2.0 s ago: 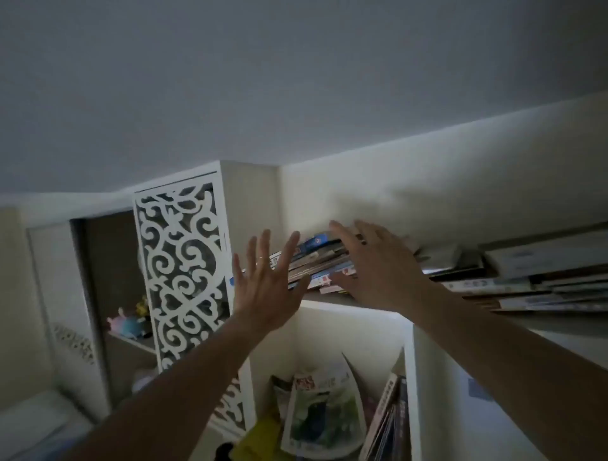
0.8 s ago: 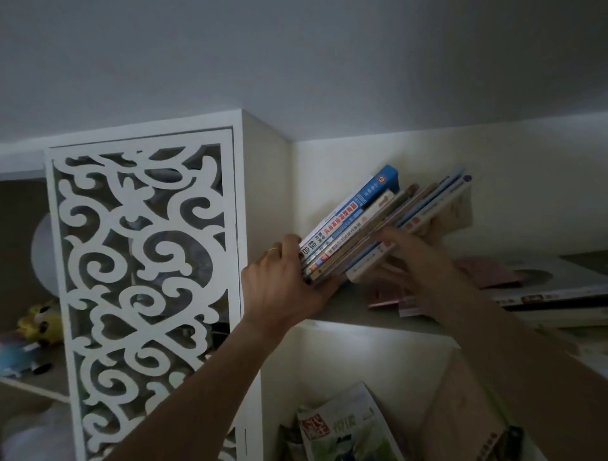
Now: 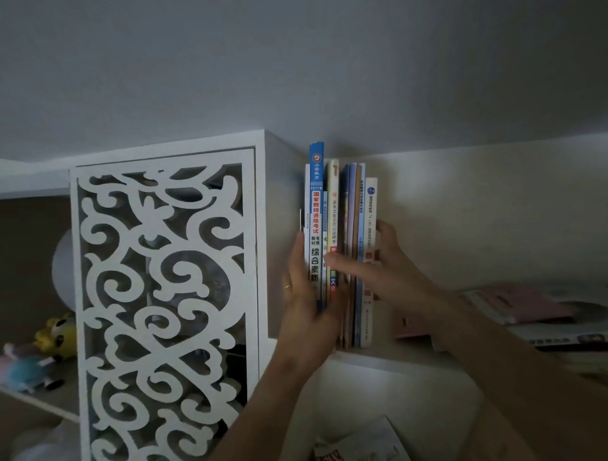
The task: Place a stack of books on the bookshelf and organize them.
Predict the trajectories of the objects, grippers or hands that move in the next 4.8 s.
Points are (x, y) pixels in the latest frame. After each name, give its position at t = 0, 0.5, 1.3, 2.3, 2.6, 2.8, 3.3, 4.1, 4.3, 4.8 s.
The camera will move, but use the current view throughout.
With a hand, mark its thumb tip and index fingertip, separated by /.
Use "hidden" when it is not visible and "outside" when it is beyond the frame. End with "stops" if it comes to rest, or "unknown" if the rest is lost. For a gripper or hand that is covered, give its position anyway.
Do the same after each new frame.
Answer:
stack of books with a blue textbook: (340, 242) (336, 238) (367, 239) (316, 246) stops
colorful picture booklets: hidden hidden (305, 254) (296, 368) outside outside hidden hidden hidden hidden
left hand: (342, 283)/(310, 232) (362, 301)/(316, 240) (321, 276)/(304, 263) (266, 382)/(262, 356) outside outside unknown
right hand: (326, 258)/(358, 216) (309, 274)/(356, 213) (328, 273)/(397, 231) (334, 335)/(359, 291) outside outside unknown

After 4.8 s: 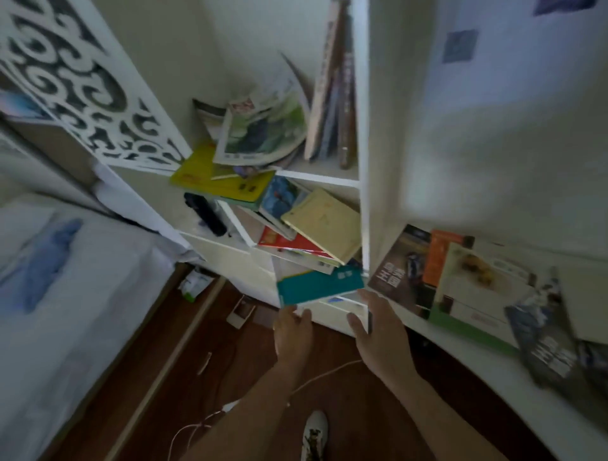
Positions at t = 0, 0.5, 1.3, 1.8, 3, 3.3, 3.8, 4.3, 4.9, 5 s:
pair of white and teal workbooks: (318, 280) (302, 284) (287, 271) (246, 320) outside hidden hidden outside outside outside
left hand: (308, 312)/(304, 314) (287, 268)/(287, 281) (269, 280)/(264, 277) (206, 339)/(207, 320) outside outside outside outside outside outside
right hand: (350, 314)/(357, 291) (285, 269)/(291, 230) (299, 251)/(309, 235) (258, 293)/(287, 289) outside outside outside outside outside outside

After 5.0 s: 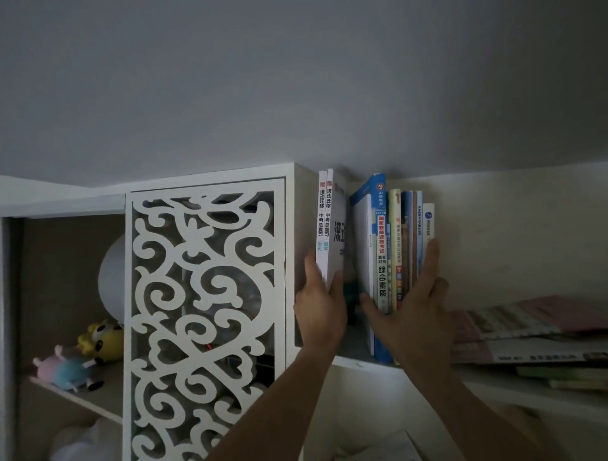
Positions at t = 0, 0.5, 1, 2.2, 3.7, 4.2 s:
stack of books with a blue textbook: (399, 257) (417, 257) (424, 260) (366, 254) (354, 279) (354, 279)
pair of white and teal workbooks: (331, 252) (320, 251) (315, 249) (320, 238) hidden (299, 269)
thin white book with a plant photo: hidden hidden hidden hidden (297, 282) (401, 253)
left hand: (337, 271)/(318, 254) (318, 280)/(291, 253) (310, 285)/(284, 254) (344, 291)/(326, 251) (305, 380)/(290, 366) (434, 309)/(423, 276)
right hand: (360, 299)/(435, 246) (375, 292)/(450, 258) (379, 293)/(459, 261) (342, 279)/(395, 250) (404, 266)/(393, 275) (424, 283)/(414, 261)

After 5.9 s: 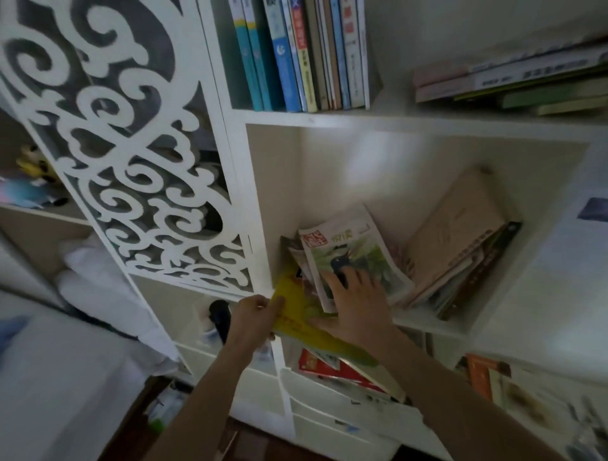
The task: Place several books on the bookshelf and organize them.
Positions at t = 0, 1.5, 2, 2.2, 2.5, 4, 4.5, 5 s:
stack of books with a blue textbook: (318, 52) outside outside outside outside outside outside outside
pair of white and teal workbooks: (255, 55) outside outside outside outside outside outside hidden
thin white book with a plant photo: (367, 57) outside outside outside outside outside outside outside
yellow English workbook: (304, 318) hidden hidden hidden hidden outside outside hidden
left hand: (279, 297)/(275, 316) outside outside outside outside outside outside outside
right hand: (308, 321)/(327, 277) outside (285, 5)/outside (296, 4)/outside (293, 8)/outside outside outside outside

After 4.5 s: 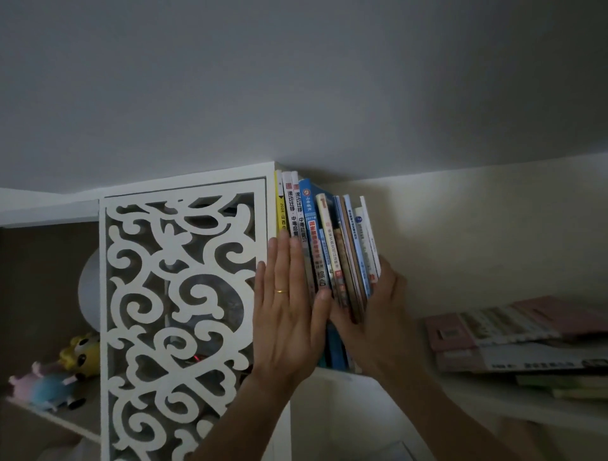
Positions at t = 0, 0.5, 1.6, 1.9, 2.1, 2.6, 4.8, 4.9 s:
stack of books with a blue textbook: (340, 261) (349, 263) (344, 264) (334, 276) stops
pair of white and teal workbooks: (298, 233) (309, 267) stops
thin white book with a plant photo: (372, 242) (409, 265) (409, 265) (409, 265) (409, 265) (409, 265) (391, 272) (407, 271)
yellow English workbook: (281, 217) (288, 264) stops
light blue idiom book: hidden (325, 239) (304, 286) (346, 294) (450, 261) (451, 243) (412, 350) (432, 355)
brown paperback book: hidden hidden hidden hidden (363, 269) (347, 247) hidden (356, 277)
left hand: (321, 287)/(299, 246) (339, 299)/(332, 256) (266, 307)/(254, 299) (338, 341)/(322, 324) (452, 351)/(445, 308) (364, 292)/(344, 256) unknown
right hand: (327, 299)/(375, 256) (358, 296)/(393, 264) (359, 300)/(377, 262) (440, 293)/(428, 283) (416, 290)/(427, 269) (445, 267)/(447, 255) (385, 292)/(374, 295) (412, 289)/(405, 298)

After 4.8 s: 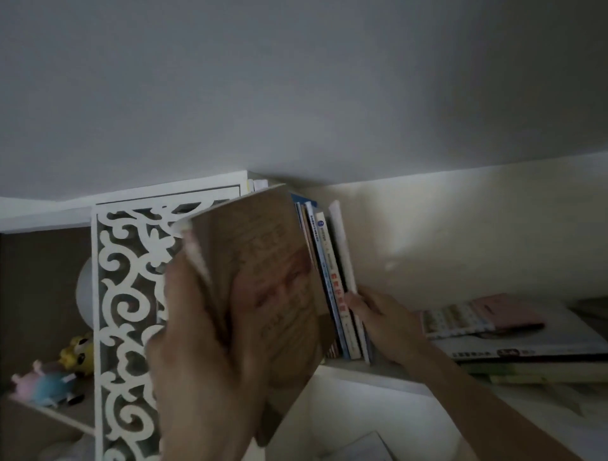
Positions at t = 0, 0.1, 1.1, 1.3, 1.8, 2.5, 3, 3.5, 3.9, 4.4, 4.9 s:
thin white book with a plant photo: (350, 271) (365, 270) hidden hidden (325, 222) (325, 222) (325, 222) (325, 222) (325, 222) (325, 222) hidden
light blue idiom book: (367, 342) (385, 347) (367, 348) (366, 346) (364, 342) (361, 337) (361, 337) hidden hidden hidden hidden
brown paperback book: hidden (302, 276) (357, 214) (393, 228) (342, 250) (340, 275) stops
stack of pink, white and cream books: (508, 340) (508, 340) (508, 340) (508, 340) (508, 340) (570, 345) (536, 332) (458, 229) (384, 258) (381, 265) (394, 267)
right hand: (345, 290)/(338, 293) (371, 287)/(366, 295) (350, 317)/(356, 327) (382, 330)/(380, 317) (534, 405)/(537, 395) outside outside (480, 267)/(500, 261) (370, 278)/(399, 263) (379, 274)/(389, 267) (383, 284)/(404, 285)

